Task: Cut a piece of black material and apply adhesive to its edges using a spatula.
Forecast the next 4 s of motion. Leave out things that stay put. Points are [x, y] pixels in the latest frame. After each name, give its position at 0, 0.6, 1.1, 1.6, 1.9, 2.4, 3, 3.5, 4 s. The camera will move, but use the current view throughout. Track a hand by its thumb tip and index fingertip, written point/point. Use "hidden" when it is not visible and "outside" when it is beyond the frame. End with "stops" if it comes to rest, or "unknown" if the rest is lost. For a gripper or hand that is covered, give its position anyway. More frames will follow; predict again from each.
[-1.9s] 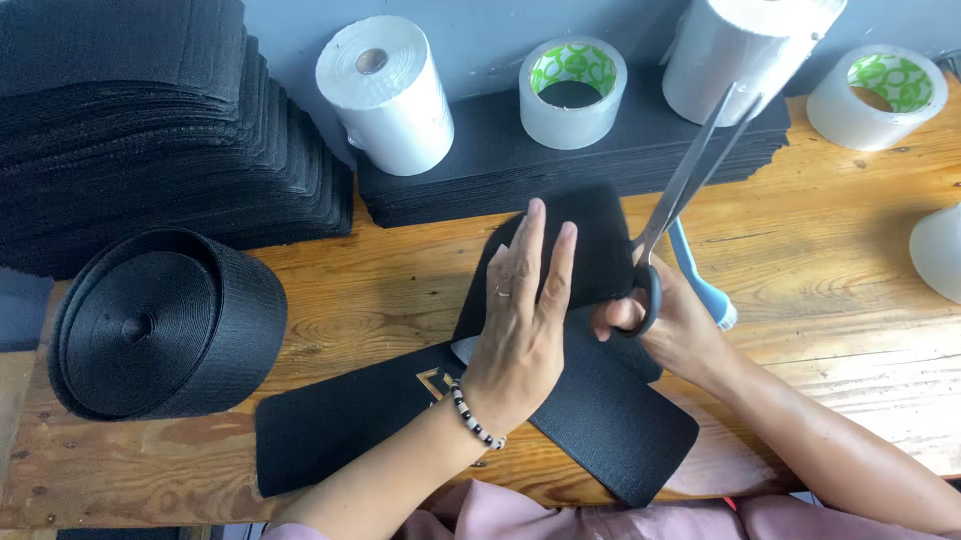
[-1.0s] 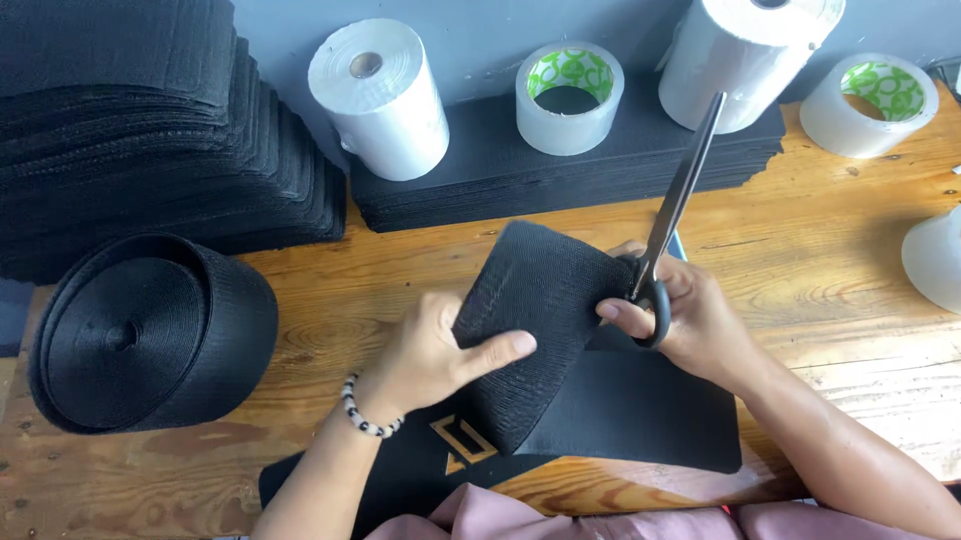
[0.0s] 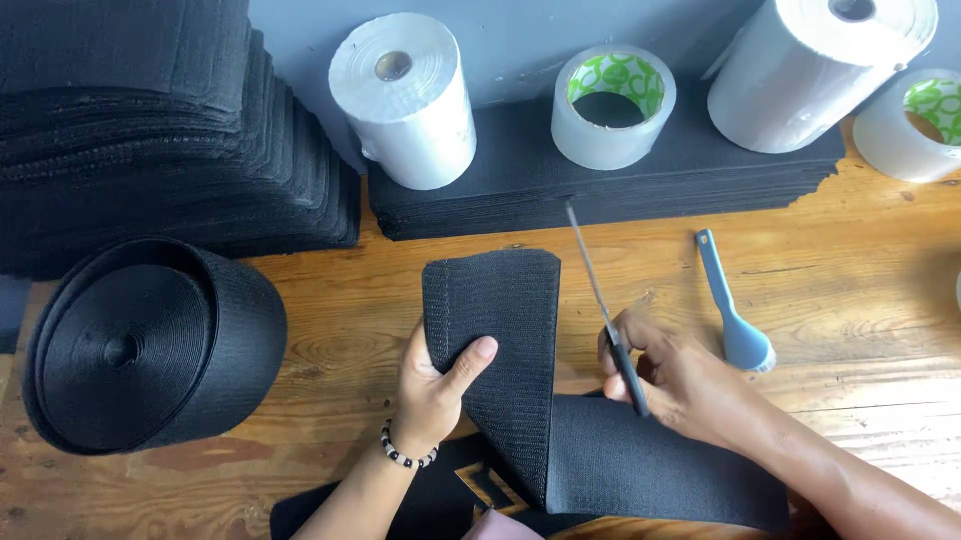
black-handled scissors: [611, 330] [591, 330] [589, 327] [588, 326] [589, 327] [588, 325] [680, 272] [859, 248] [889, 295]
plain black fabric strip: [541, 428] [539, 427] [536, 429] [536, 431] [536, 432] [536, 432] [540, 434] [542, 440] [534, 455]
left hand: [487, 344]/[480, 315] [490, 349]/[483, 325] [488, 354]/[478, 320] [488, 357]/[477, 323] [487, 357]/[477, 324] [488, 356]/[479, 324] [488, 355]/[478, 325] [476, 350]/[452, 294] [388, 312]/[406, 272]
right hand: [600, 377]/[619, 384] [588, 405]/[617, 374] [584, 402]/[613, 370] [582, 402]/[611, 373] [580, 399]/[612, 373] [581, 401]/[616, 373] [657, 346]/[652, 330] [833, 301]/[869, 293] [896, 342]/[939, 329]

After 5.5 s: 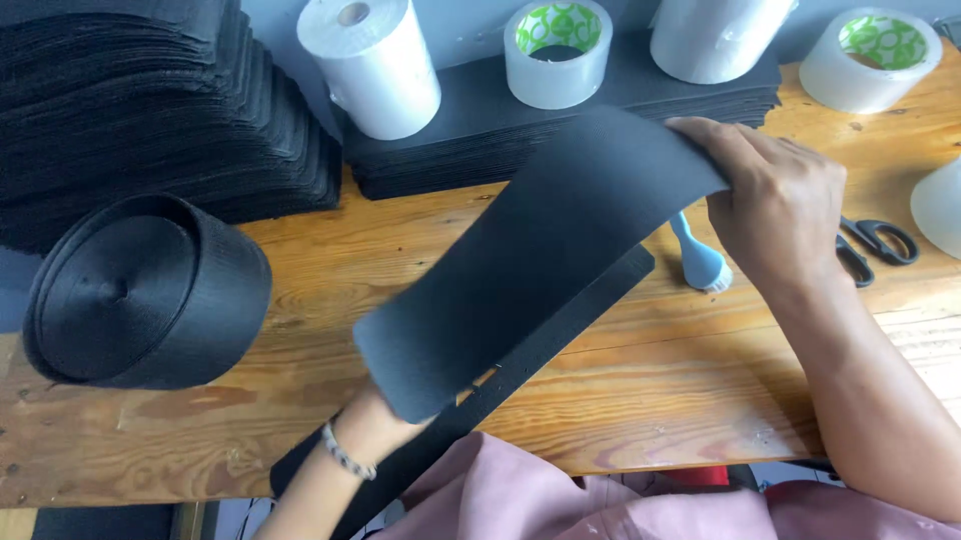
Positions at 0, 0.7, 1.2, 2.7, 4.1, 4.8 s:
plain black fabric strip: [556, 225] [562, 184] [397, 341] [495, 327] [465, 296] [464, 300]
black strip with gold logo and white backing: [480, 390] [330, 362] [633, 299] [435, 359] [411, 341] [411, 341]
left hand: [432, 348]/[432, 329] [456, 348]/[486, 289] [512, 371]/[496, 356] [319, 362]/[296, 329] [595, 318]/[604, 251] [598, 326]/[599, 253]
right hand: [736, 195]/[678, 122] [779, 181]/[748, 103] [654, 226]/[614, 211] [646, 238]/[641, 216] [659, 237]/[657, 211] [646, 251]/[644, 215]

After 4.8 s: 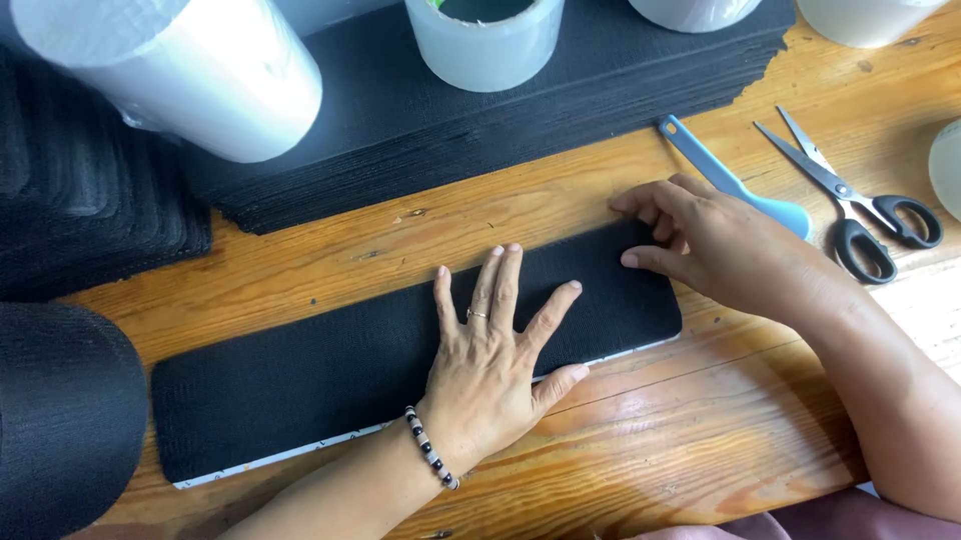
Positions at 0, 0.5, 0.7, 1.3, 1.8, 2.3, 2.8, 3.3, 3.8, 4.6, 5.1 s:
light blue spatula-like brush: [734, 186] [734, 186] [734, 186] [734, 186] [724, 163] [715, 156] [712, 194] [697, 266] [699, 214] [695, 223] [724, 175]
left hand: [584, 371]/[575, 282] [586, 371]/[585, 282] [581, 371]/[583, 283] [585, 368]/[591, 283] [583, 367]/[581, 276] [579, 359]/[573, 270] [578, 355]/[572, 264] [577, 355]/[555, 257] stops
right hand: [629, 261]/[621, 211] [642, 226]/[663, 248] [640, 229]/[672, 250] [649, 228]/[625, 224] [710, 173]/[736, 164] [721, 139]/[696, 153] [707, 189]/[687, 212] [694, 260]/[694, 300] [704, 188]/[681, 234] [694, 206]/[676, 242] [742, 155]/[725, 197]

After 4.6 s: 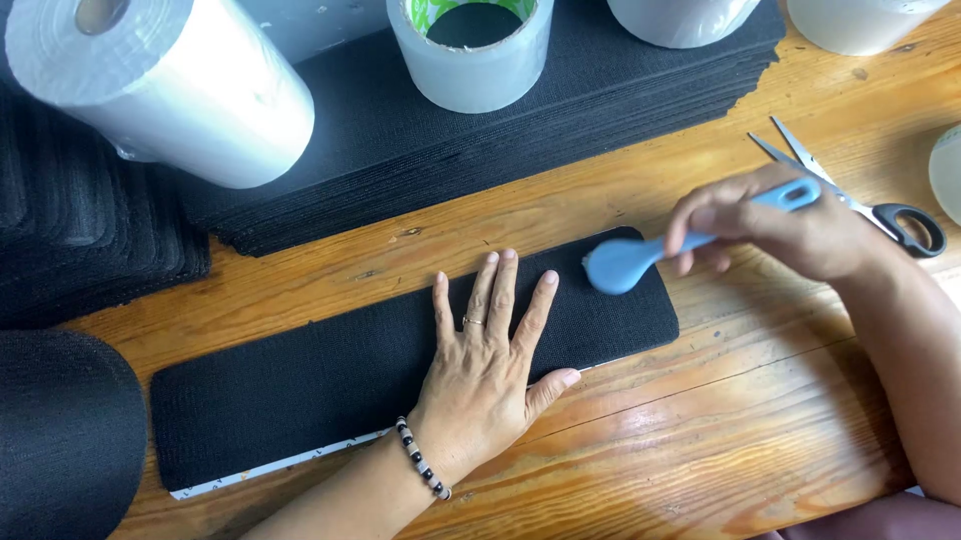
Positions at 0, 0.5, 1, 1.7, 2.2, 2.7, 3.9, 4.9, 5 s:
light blue spatula-like brush: [688, 240] [715, 190] [708, 206] [707, 246] [720, 195] [714, 194] [695, 235] [664, 240] [668, 233]
right hand: [689, 220]/[673, 255] [737, 167]/[721, 209] [722, 186]/[699, 225] [726, 228]/[734, 273] [733, 170]/[708, 203] [725, 175]/[698, 202] [709, 201]/[675, 242] [712, 249]/[673, 243] [711, 233]/[684, 235]

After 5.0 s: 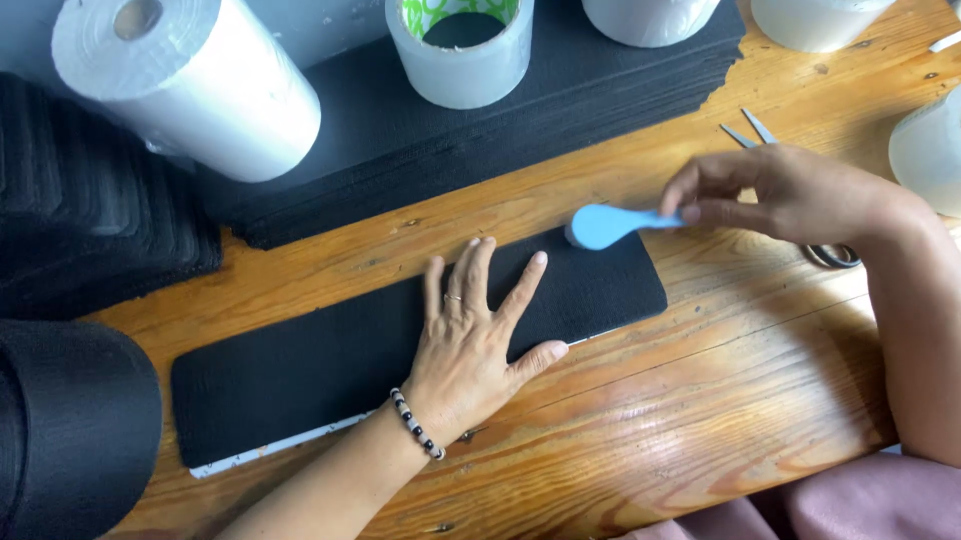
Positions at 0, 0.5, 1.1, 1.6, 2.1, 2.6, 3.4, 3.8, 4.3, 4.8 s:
light blue spatula-like brush: [649, 219] [647, 196] [605, 244] [595, 218] [663, 193] [674, 184] [679, 191] [651, 193] [672, 183] [642, 243]
left hand: [563, 347]/[542, 256] [556, 347]/[531, 251] [564, 345]/[507, 245] [567, 347]/[499, 243] [566, 347]/[504, 243] stops
right hand: [688, 217]/[664, 221] [659, 186]/[648, 184] [610, 236]/[617, 233] [608, 210]/[610, 203] [675, 176]/[677, 174] [677, 170]/[692, 168] [682, 169]/[688, 172] [655, 170]/[661, 174] [674, 152]/[697, 165] [625, 222]/[652, 221]

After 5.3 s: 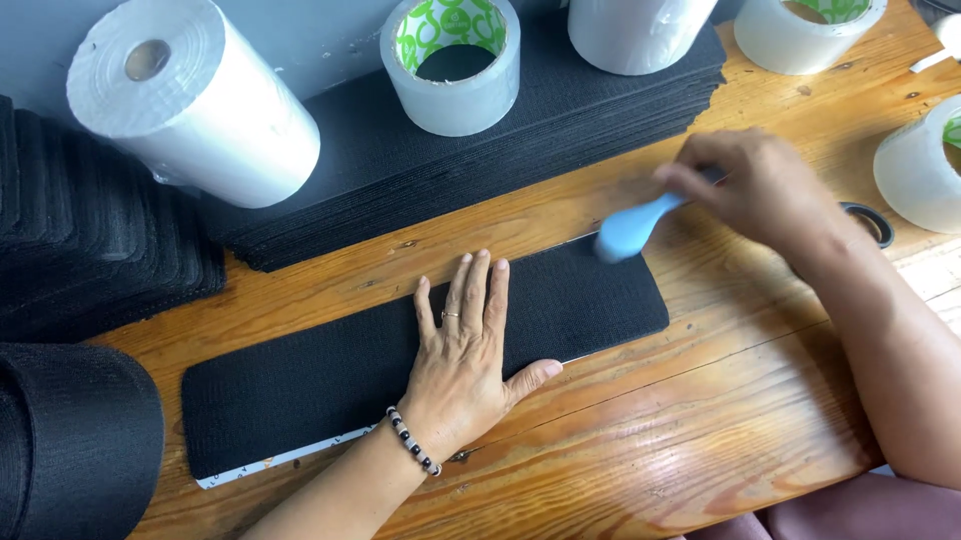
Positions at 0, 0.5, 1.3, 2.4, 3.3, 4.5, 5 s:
light blue spatula-like brush: [664, 204] [673, 191] [666, 184] [634, 168] [640, 163] [675, 177] [654, 184]
right hand: [662, 177]/[678, 187] [673, 160]/[700, 177] [670, 155]/[707, 171] [626, 231]/[658, 218] [625, 229]/[659, 208] [718, 197]/[681, 179] [673, 153]/[653, 183]

